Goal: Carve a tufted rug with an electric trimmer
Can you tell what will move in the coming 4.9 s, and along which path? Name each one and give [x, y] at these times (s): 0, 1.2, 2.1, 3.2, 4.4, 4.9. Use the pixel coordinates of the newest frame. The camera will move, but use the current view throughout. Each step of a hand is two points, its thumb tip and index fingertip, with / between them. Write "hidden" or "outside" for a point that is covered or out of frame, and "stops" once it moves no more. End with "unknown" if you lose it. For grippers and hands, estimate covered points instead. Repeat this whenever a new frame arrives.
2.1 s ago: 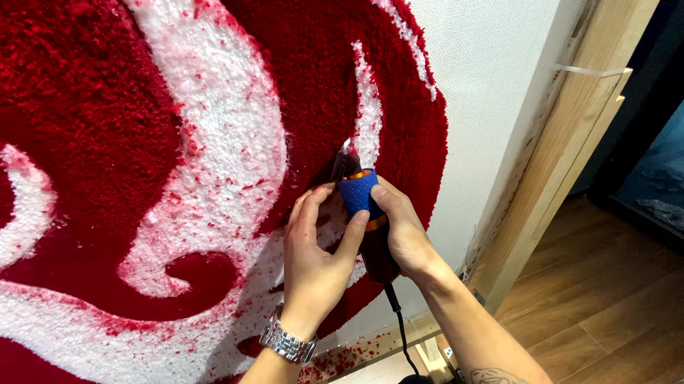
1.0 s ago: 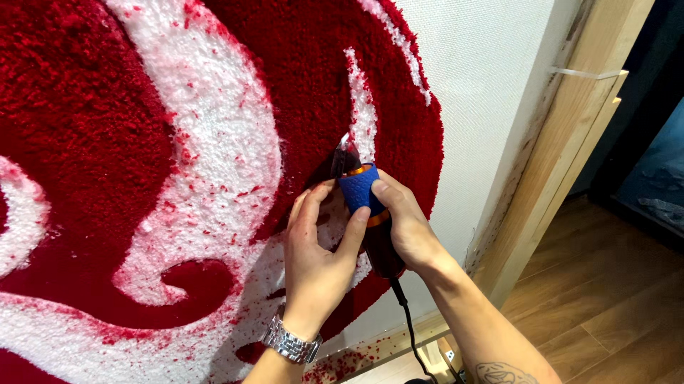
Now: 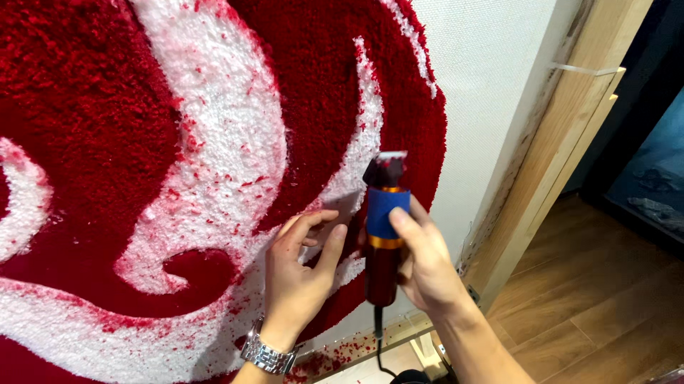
electric trimmer with blue grip: [386, 228] [319, 272] [326, 264] [329, 263] [373, 259] [348, 269]
left hand: [342, 230]/[341, 216] [310, 266]/[313, 230] [318, 259]/[318, 223] [322, 257]/[320, 221] [317, 255]/[315, 229] [318, 263]/[317, 246]
right hand: [391, 213]/[375, 201] [318, 236]/[302, 237] [325, 228]/[308, 231] [327, 230]/[312, 231] [358, 240]/[358, 241] [357, 298]/[338, 238]

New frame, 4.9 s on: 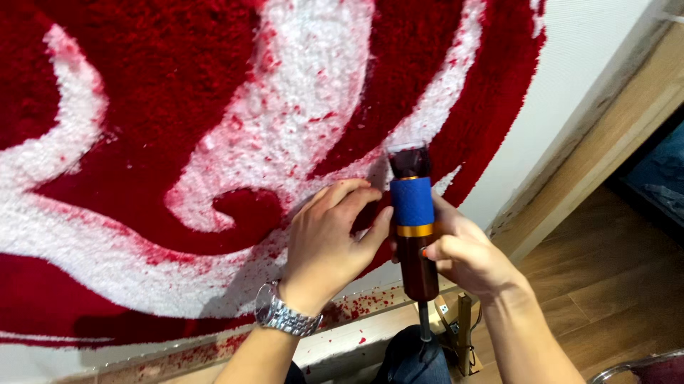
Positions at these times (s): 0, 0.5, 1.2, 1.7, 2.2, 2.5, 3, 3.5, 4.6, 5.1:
electric trimmer with blue grip: [414, 222] [415, 225] [443, 215] [431, 221] [416, 228] [414, 230] [406, 239] [406, 240] [402, 245] [395, 235]
left hand: [388, 212]/[380, 196] [389, 218]/[385, 199] [388, 223]/[378, 219] [389, 223]/[380, 207] [367, 219]/[356, 201] [360, 224]/[352, 212] [348, 225]/[351, 212] [362, 225]/[354, 211] [371, 235]/[373, 209] [379, 240]/[355, 205]
right hand: [428, 252]/[399, 190] [427, 256]/[401, 196] [428, 231]/[429, 211] [434, 259]/[419, 209] [425, 261]/[403, 206] [426, 263]/[406, 200] [421, 268]/[399, 209] [421, 269]/[397, 211] [407, 251]/[383, 232] [393, 243]/[383, 208]

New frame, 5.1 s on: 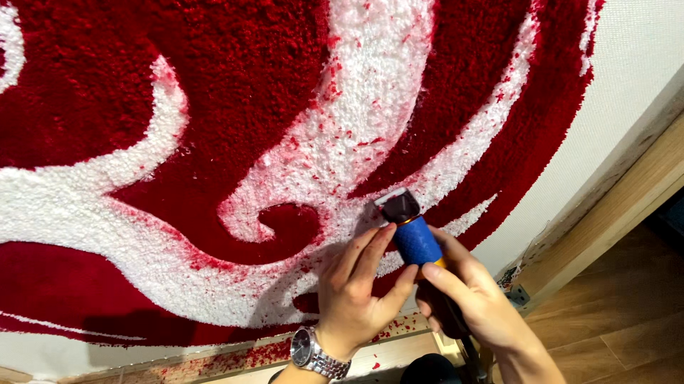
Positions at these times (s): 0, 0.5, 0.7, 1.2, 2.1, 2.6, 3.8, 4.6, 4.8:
electric trimmer with blue grip: [426, 260] [473, 230] [473, 224] [480, 219] [470, 219] [471, 222] [460, 222] [446, 224] [444, 225]
left hand: [413, 265]/[391, 228] [457, 279]/[429, 219] [457, 278]/[428, 218] [461, 282]/[435, 223] [454, 280]/[427, 222] [453, 281]/[428, 226] [444, 280]/[417, 226] [433, 280]/[405, 230] [430, 281]/[402, 230]
right hand: [425, 268]/[415, 232] [462, 251]/[454, 198] [461, 246]/[455, 192] [467, 244]/[469, 189] [460, 243]/[461, 191] [460, 246]/[461, 194] [450, 246]/[450, 194] [439, 247]/[438, 196] [437, 248]/[435, 198]

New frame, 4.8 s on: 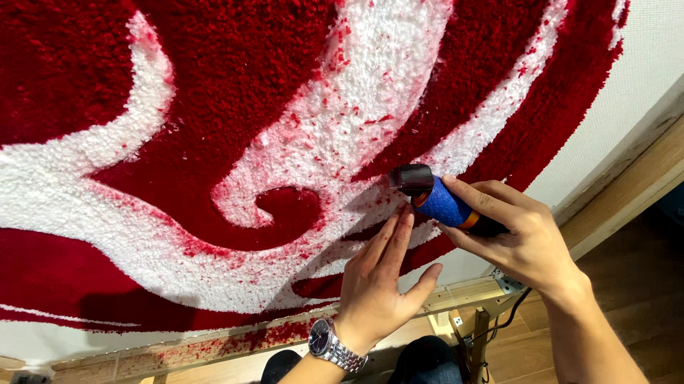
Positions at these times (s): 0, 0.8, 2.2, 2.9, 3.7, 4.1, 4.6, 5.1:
electric trimmer with blue grip: [454, 208] [439, 212] [443, 233] [439, 232] stops
left hand: [438, 267]/[410, 213] [426, 267]/[396, 217] [436, 276]/[410, 222] [444, 276]/[410, 211] stops
right hand: [446, 232]/[446, 180] [431, 234]/[431, 184] [444, 246]/[440, 201] [447, 231]/[423, 204] [443, 225]/[421, 195] stops

